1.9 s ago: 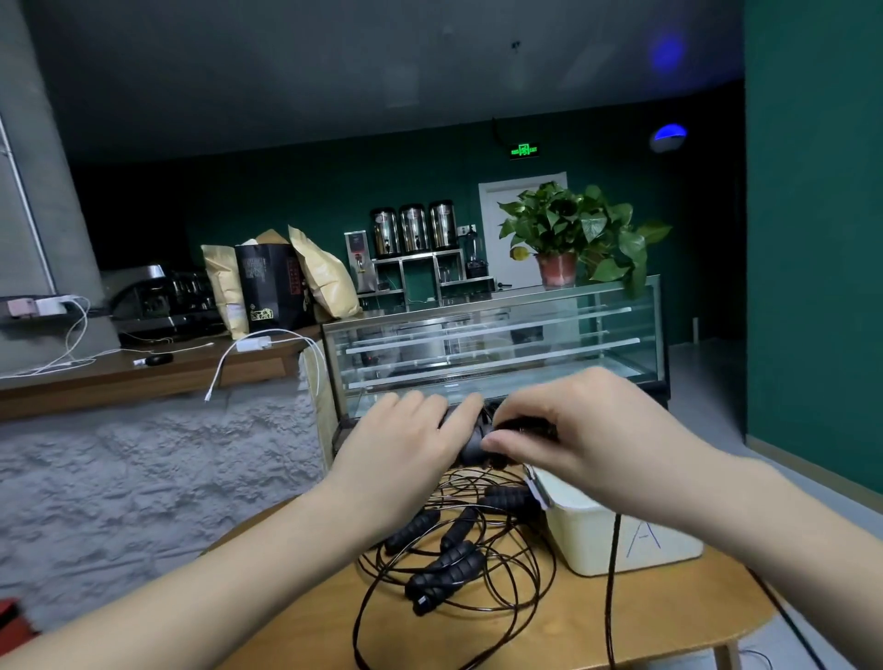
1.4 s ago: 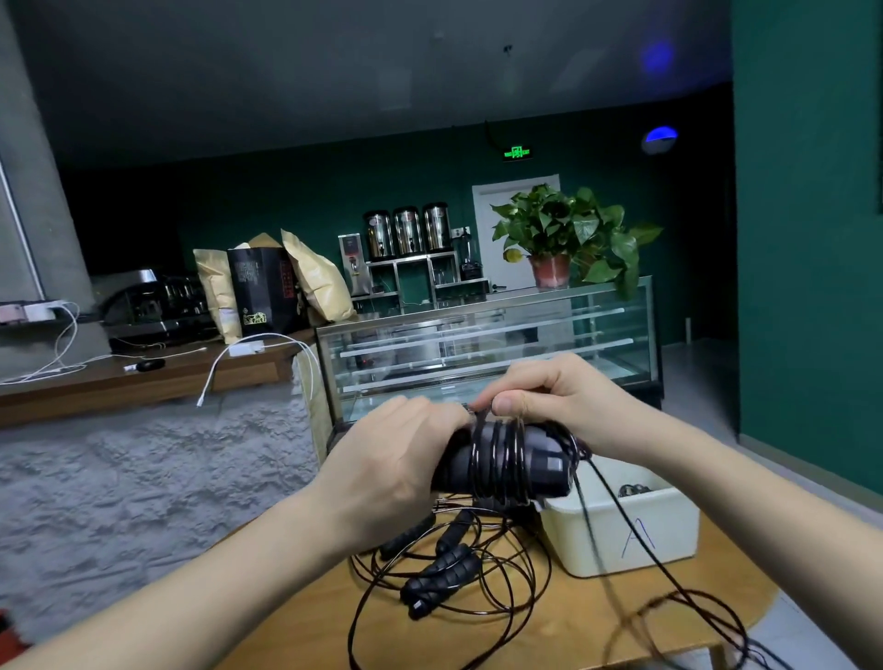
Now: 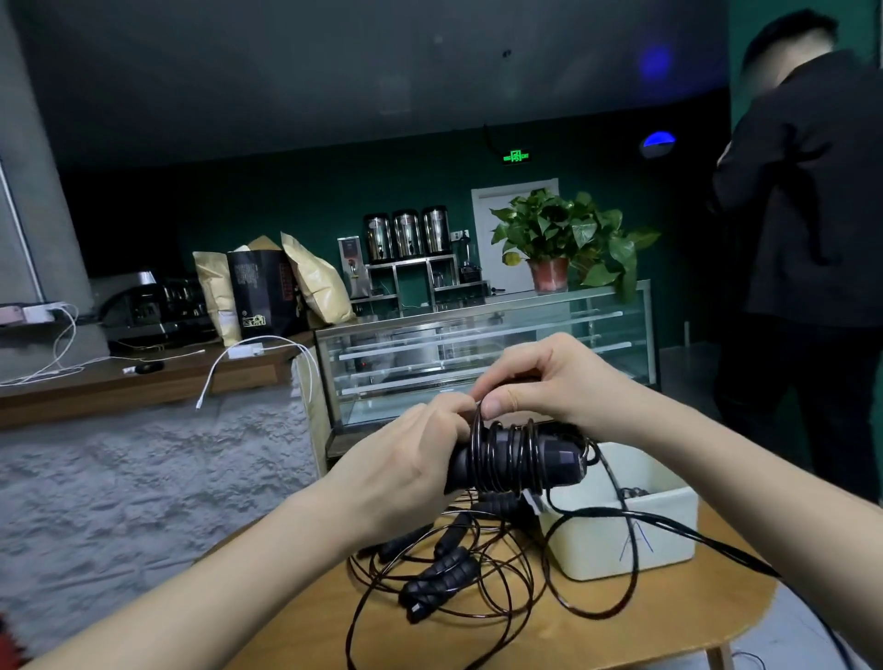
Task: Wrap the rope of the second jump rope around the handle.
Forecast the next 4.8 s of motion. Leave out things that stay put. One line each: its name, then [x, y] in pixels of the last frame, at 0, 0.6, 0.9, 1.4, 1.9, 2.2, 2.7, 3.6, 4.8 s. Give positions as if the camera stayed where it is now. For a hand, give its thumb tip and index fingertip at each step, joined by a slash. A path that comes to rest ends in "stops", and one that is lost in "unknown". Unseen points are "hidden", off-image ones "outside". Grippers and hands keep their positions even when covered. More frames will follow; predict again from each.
black jump rope with foam handles: [510, 457] [491, 397] [476, 388] [461, 430] [486, 433] [513, 452] [519, 478] [517, 450] [468, 456]
left hand: [471, 457]/[467, 430] [448, 432]/[452, 375] [423, 427]/[448, 376] [446, 433]/[459, 404] [447, 437]/[456, 388] [465, 453]/[482, 408] [472, 487]/[487, 408] [496, 487]/[469, 413] [477, 475]/[484, 432]
right hand: [480, 407]/[470, 399] [481, 429]/[491, 459] [462, 458]/[482, 466] [471, 420]/[489, 424] [473, 414]/[480, 410] [481, 388]/[491, 391] [483, 390]/[481, 402] [492, 458]/[507, 471] [489, 463]/[513, 465]

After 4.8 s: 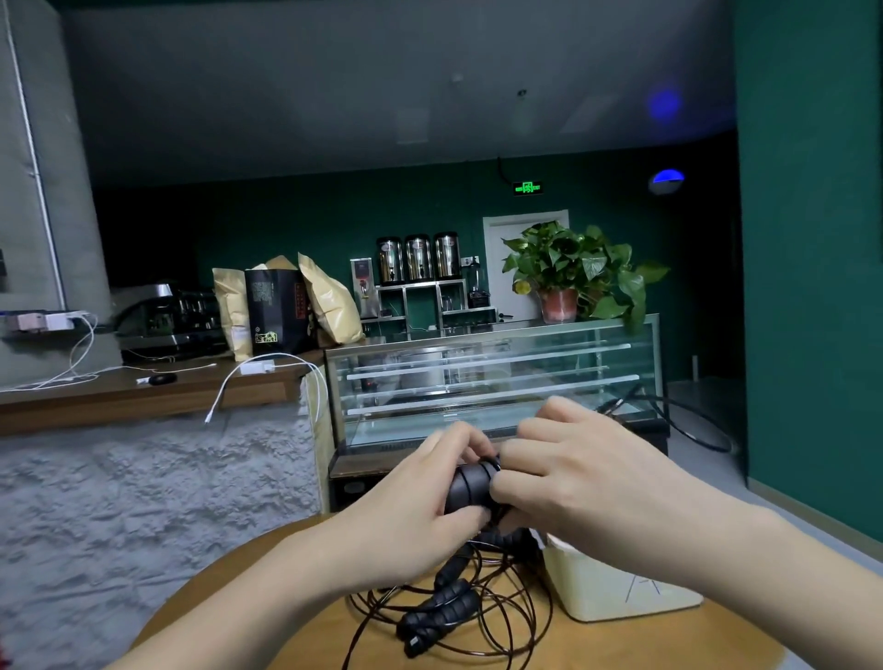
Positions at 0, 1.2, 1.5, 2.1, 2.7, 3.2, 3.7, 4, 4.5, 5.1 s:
black jump rope with foam handles: [479, 486] [529, 462] [510, 427] [474, 399] [454, 398] [487, 383] [435, 380] [411, 378] [405, 379] [484, 398]
left hand: [487, 506]/[495, 463] [479, 475]/[480, 458] [469, 438]/[467, 426] [438, 421]/[444, 388] [422, 414]/[421, 387] [452, 400]/[453, 368] [409, 396]/[410, 369] [383, 390]/[384, 362] [381, 395]/[378, 370] [445, 410]/[448, 382]
right hand: [500, 495]/[524, 498] [493, 492]/[484, 485] [480, 487]/[476, 479] [516, 463]/[488, 460] [527, 468]/[501, 455] [526, 445]/[451, 481] [474, 512]/[485, 438] [493, 550]/[501, 460] [548, 449]/[507, 504] [541, 474]/[511, 431]

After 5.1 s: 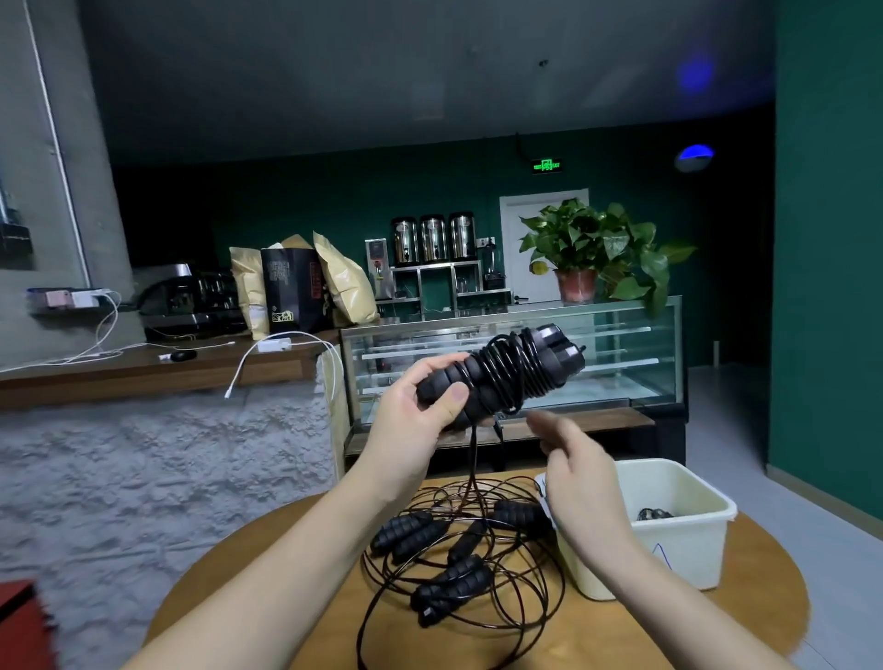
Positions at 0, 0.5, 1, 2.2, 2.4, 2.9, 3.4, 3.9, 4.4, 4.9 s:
black jump rope with foam handles: [502, 374] [529, 389] [511, 394] [527, 412] [527, 426] [540, 422] [500, 432] [458, 432] [490, 445] [486, 445]
left hand: [462, 387]/[465, 358] [488, 403]/[492, 379] [471, 399]/[480, 382] [450, 412]/[472, 413] [465, 420]/[466, 416] [462, 438]/[454, 410] [530, 518]/[496, 437] [487, 491]/[521, 465] [530, 509]/[551, 511] [517, 510]/[528, 501]
right hand: [559, 453]/[529, 409] [505, 421]/[491, 388] [486, 455]/[479, 460] [504, 475]/[505, 478] [506, 446]/[473, 444] [497, 453]/[500, 459] [481, 496]/[482, 493] [559, 440]/[534, 442] [525, 421]/[511, 408] [524, 426]/[511, 405]

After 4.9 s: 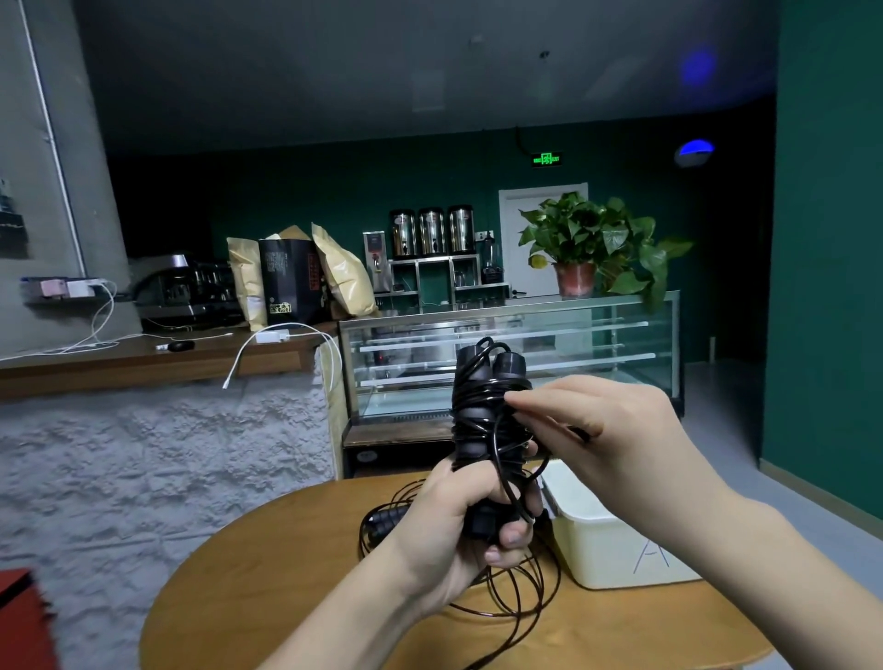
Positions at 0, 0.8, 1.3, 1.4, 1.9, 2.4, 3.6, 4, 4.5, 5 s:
black jump rope with foam handles: [487, 434] [489, 452] [489, 452] [490, 457] [483, 445] [490, 448] [496, 459] [479, 443] [476, 441] [483, 462]
left hand: [517, 497]/[528, 489] [514, 512]/[518, 516] [514, 522]/[522, 508] [505, 498]/[531, 492] [505, 463]/[517, 486] [515, 460]/[515, 504] [509, 459]/[521, 502] [492, 450]/[502, 494] [482, 442]/[516, 491] [493, 439]/[518, 457]
right hand: [525, 415]/[512, 395] [507, 432]/[500, 420] [510, 432]/[519, 420] [509, 429]/[522, 419] [504, 430]/[511, 421] [525, 452]/[519, 440] [521, 430]/[513, 441] [488, 475]/[485, 426] [483, 454]/[491, 425] [490, 444]/[497, 437]

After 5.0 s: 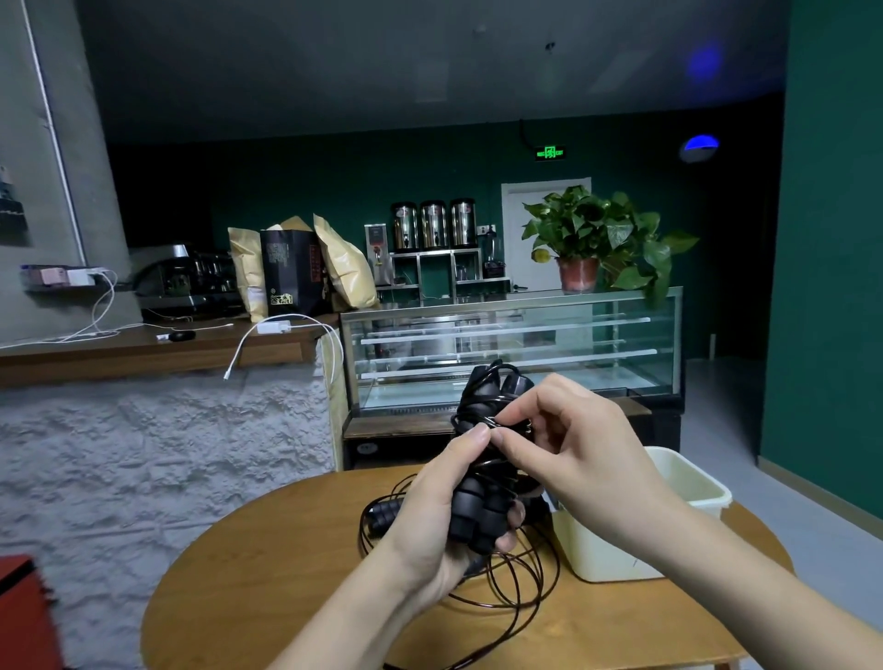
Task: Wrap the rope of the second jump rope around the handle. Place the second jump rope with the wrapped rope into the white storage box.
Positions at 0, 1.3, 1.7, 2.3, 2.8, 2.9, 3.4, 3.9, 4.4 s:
black jump rope with foam handles: [488, 453] [502, 459] [495, 479] [490, 498] [524, 480] [530, 481] [585, 432] [634, 504] [630, 529]
left hand: [499, 431]/[523, 449] [500, 435]/[513, 462] [503, 449]/[515, 471] [491, 475]/[527, 488] [517, 458]/[549, 470] [524, 462]/[557, 479] [585, 413]/[593, 428] [640, 483]/[629, 492] [621, 517]/[613, 523]
right hand: [495, 435]/[503, 428] [497, 420]/[499, 430] [502, 442]/[515, 445] [511, 431]/[520, 440] [530, 412]/[546, 416] [537, 415]/[548, 421] [612, 400]/[606, 413] [629, 478]/[643, 477] [621, 497]/[634, 508]

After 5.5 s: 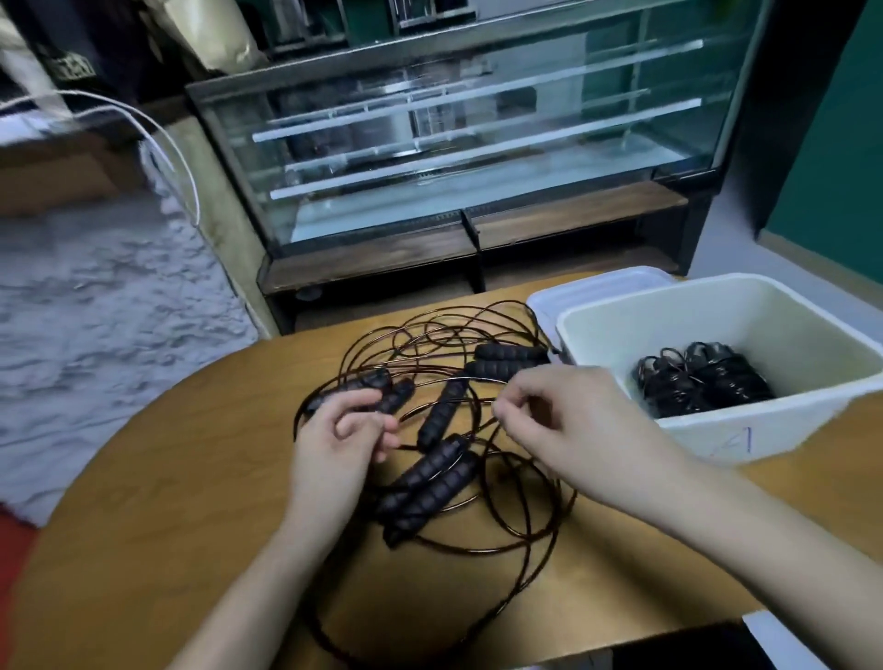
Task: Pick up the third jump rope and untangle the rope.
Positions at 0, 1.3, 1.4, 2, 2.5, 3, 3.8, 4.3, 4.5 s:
black jump rope with foam handles: [506, 362] [484, 359] [482, 361] [493, 362] [451, 354] [423, 397] [191, 485] outside hidden
left hand: [377, 419]/[384, 400] [334, 397]/[341, 374] [320, 403]/[326, 381] [333, 418]/[339, 398] [378, 411]/[363, 376] [502, 515]/[455, 377] unknown
right hand: [496, 404]/[501, 421] [496, 361]/[495, 340] [493, 360]/[497, 339] [500, 372]/[506, 344] [405, 363]/[431, 344] [324, 465]/[371, 393] [399, 254]/[396, 325] unknown

